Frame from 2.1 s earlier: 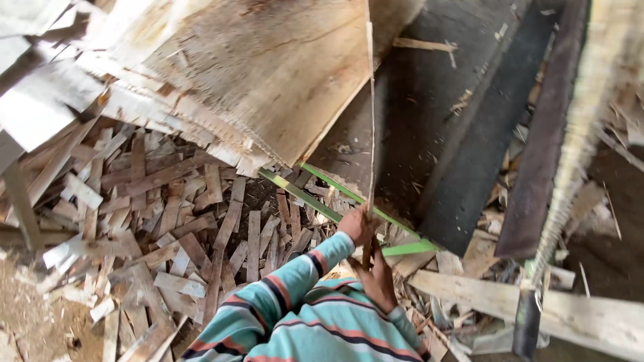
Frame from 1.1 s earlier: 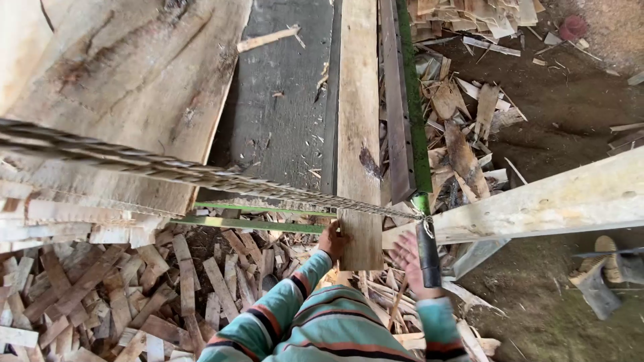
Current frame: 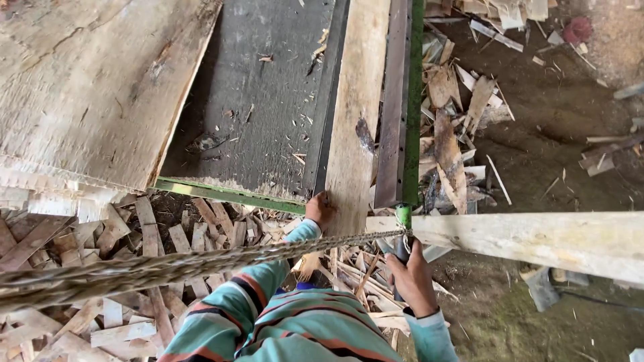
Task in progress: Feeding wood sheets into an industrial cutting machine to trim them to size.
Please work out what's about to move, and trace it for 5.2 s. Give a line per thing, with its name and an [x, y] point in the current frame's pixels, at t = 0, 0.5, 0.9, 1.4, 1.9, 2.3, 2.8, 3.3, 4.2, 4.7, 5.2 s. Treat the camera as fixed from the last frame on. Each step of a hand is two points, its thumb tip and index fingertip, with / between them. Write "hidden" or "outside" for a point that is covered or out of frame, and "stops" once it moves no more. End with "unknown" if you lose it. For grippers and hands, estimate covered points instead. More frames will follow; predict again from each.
long narrow veneer strip with dark knot: [356, 101] [356, 103] [358, 98] [312, 135] [310, 132] [314, 118] [293, 136] [265, 112] hidden hidden hidden
green cutter blade arm with black handle: [401, 111] [394, 123] [389, 125] [378, 132] [409, 115] stops
ragged narrow veneer piece: hidden hidden hidden hidden hidden hidden hidden hidden hidden [15, 77] [19, 91]
wide veneer sheet with notched end: [111, 85] [111, 85] [111, 85] [111, 85] [111, 85] [111, 85] [111, 85] [111, 85] [111, 85] [105, 73] [130, 101]
left hand: [337, 208]/[327, 193] [337, 187]/[330, 175] [341, 179]/[333, 166] [280, 238]/[284, 229] [276, 251]/[278, 246] [276, 251]/[276, 234] [275, 247]/[271, 236] [262, 247]/[260, 236] outside [96, 186]/[74, 187] [128, 230]/[137, 231]
right hand: [390, 255]/[401, 244] [381, 253]/[398, 241] [372, 246]/[386, 234] [364, 253]/[384, 244] [307, 194]/[326, 180] [303, 185]/[312, 177] [292, 180]/[305, 179] [296, 269]/[294, 249] outside [177, 214]/[198, 196] [219, 223]/[234, 207]

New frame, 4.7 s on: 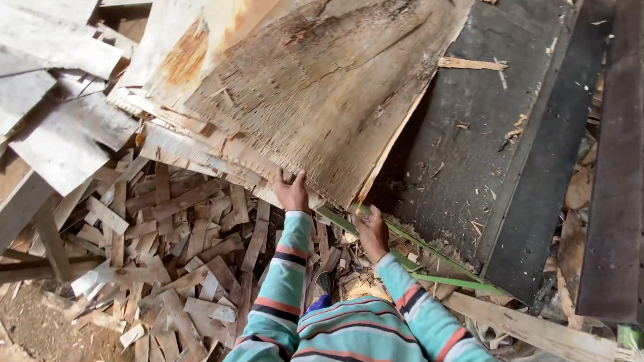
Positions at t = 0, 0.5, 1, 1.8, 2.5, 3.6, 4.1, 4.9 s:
green cutter blade arm with black handle: [619, 186] [619, 186] [619, 186] [619, 186] [619, 186] [619, 186] [610, 227] [553, 214]
ragged narrow veneer piece: [297, 70] [313, 84] [329, 102] [359, 115] [397, 141] [498, 228] [529, 202] [524, 188]
wide veneer sheet with notched end: [357, 85] [370, 113] [382, 139] [393, 130] stops
left hand: [307, 170]/[282, 164] [325, 216]/[325, 219] [306, 175]/[266, 150] [315, 149]/[319, 147] [304, 173]/[284, 153] [438, 240]/[445, 245] [493, 250]/[477, 230] [504, 221]/[492, 206]
right hand: [351, 215]/[367, 205] [393, 237]/[403, 227] [404, 241]/[424, 227] [338, 194]/[357, 176] [410, 189]/[406, 185] [494, 328]/[523, 312] [614, 356]/[587, 347] [510, 324]/[530, 317]

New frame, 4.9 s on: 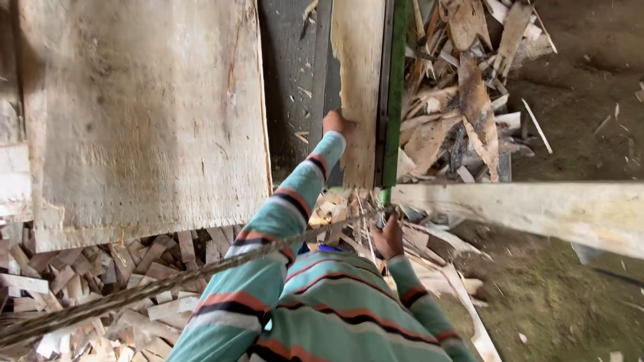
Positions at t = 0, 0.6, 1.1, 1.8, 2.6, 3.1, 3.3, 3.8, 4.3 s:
green cutter blade arm with black handle: [392, 96] [411, 83] [419, 86] [409, 96] [405, 100] [408, 105] [391, 111] [397, 107] [388, 106]
ragged narrow veneer piece: [357, 80] [341, 58] [360, 74] [362, 81] [276, 152] [250, 122] [249, 122] [240, 128] [247, 111]
left hand: [356, 123]/[345, 112] [343, 128]/[330, 109] [341, 124]/[343, 125] [347, 106]/[344, 104] [221, 157]/[226, 156] [199, 103]/[211, 100] [204, 107]/[214, 102] [197, 114]/[201, 107] [215, 93]/[222, 88]
right hand: [375, 224]/[391, 210] [397, 234]/[411, 223] [403, 229]/[416, 221] [401, 232]/[411, 218] [398, 240]/[410, 229] [399, 238]/[413, 227] [374, 231]/[385, 223] [384, 242]/[402, 224] [374, 227]/[386, 215]

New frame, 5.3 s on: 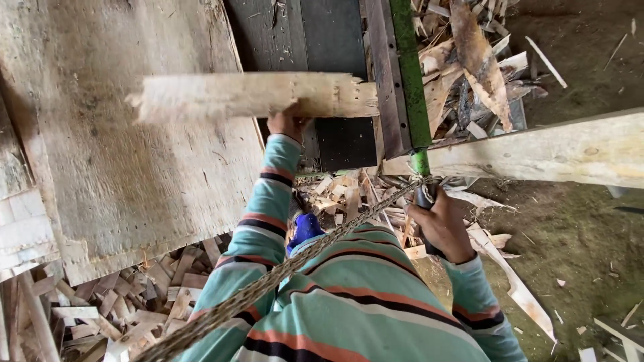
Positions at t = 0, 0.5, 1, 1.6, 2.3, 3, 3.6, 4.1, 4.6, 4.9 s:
green cutter blade arm with black handle: [399, 75] [400, 67] [398, 66] [392, 65] [400, 74] [378, 62] [392, 40] [401, 24] [409, 25] [409, 25]
ragged narrow veneer piece: [257, 97] [252, 106] [238, 117] [263, 139] [251, 119] [239, 144] outside outside stops
wide veneer sheet with notched end: [141, 126] [141, 126] [141, 126] [141, 126] [141, 126] [141, 126] [141, 126] [141, 126] [40, 172] outside
left hand: [291, 102]/[296, 99] [315, 107]/[310, 112] [301, 108]/[294, 110] [286, 135]/[291, 134] [285, 134]/[293, 127] [289, 149]/[277, 145] [115, 206]/[114, 195] [128, 205]/[77, 203] [107, 200]/[108, 199] [72, 212]/[86, 211]
right hand: [408, 204]/[419, 198] [414, 202]/[426, 195] [401, 203]/[412, 199] [409, 207]/[421, 201] [413, 213]/[425, 205] [395, 211]/[402, 213] unknown

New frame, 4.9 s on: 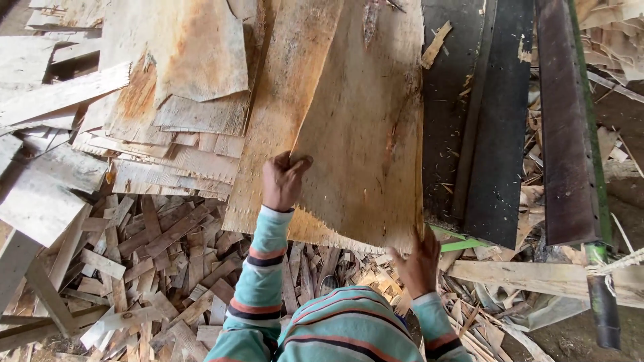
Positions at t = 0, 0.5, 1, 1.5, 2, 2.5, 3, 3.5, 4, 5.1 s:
green cutter blade arm with black handle: [572, 131] [572, 131] [572, 131] [572, 131] [572, 131] [572, 131] [572, 131] [584, 141] [610, 132] [619, 146]
wide veneer sheet with notched end: [364, 121] [361, 112] [423, 98] [409, 123] [428, 144] [455, 167] [473, 172] [473, 145] [469, 139] [457, 134]
left hand: [307, 156]/[308, 161] [319, 135]/[320, 134] [427, 171]/[442, 159] [301, 185]/[322, 181] [331, 196]/[326, 198] [352, 265]/[356, 242] [368, 250]/[368, 242] [368, 236]/[368, 237] [386, 228]/[386, 228] [388, 204]/[396, 199]
right hand: [389, 248]/[415, 221] [390, 246]/[396, 223] [403, 237]/[405, 236] [468, 247]/[470, 224] [470, 267]/[483, 249] [514, 279]/[519, 290] [521, 305]/[511, 299] [577, 297]/[573, 294] [629, 300]/[625, 288] [624, 296]/[626, 293]

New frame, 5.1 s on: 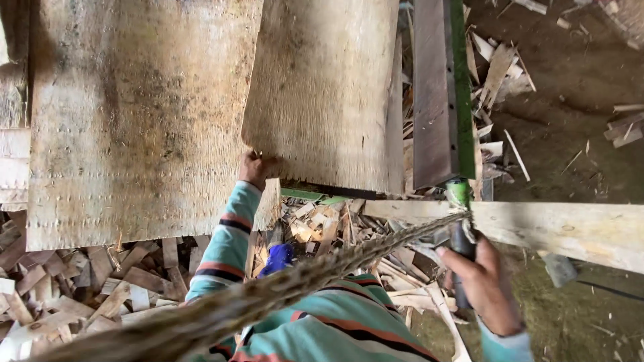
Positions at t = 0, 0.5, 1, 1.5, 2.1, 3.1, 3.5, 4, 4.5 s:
green cutter blade arm with black handle: [443, 90] [427, 99] [444, 109] [427, 106] stops
wide veneer sheet with notched end: [324, 80] [334, 66] [327, 89] [329, 81] [327, 93] [279, 121] [289, 106] [341, 93] [338, 96]
left hand: [272, 164]/[279, 159] [274, 163]/[277, 156] [258, 200]/[262, 197] [275, 183]/[279, 180] [267, 200]/[270, 200] [211, 230]/[214, 226] [230, 221]/[239, 219] [252, 173]/[277, 180] [274, 187]/[276, 179]
right hand: [442, 249]/[447, 244] [395, 243]/[401, 246] [409, 246]/[414, 249] [398, 245]/[411, 242] [384, 247]/[401, 238] [329, 242]/[333, 226] [312, 218]/[320, 224] [241, 193]/[263, 188] [409, 259]/[431, 250]

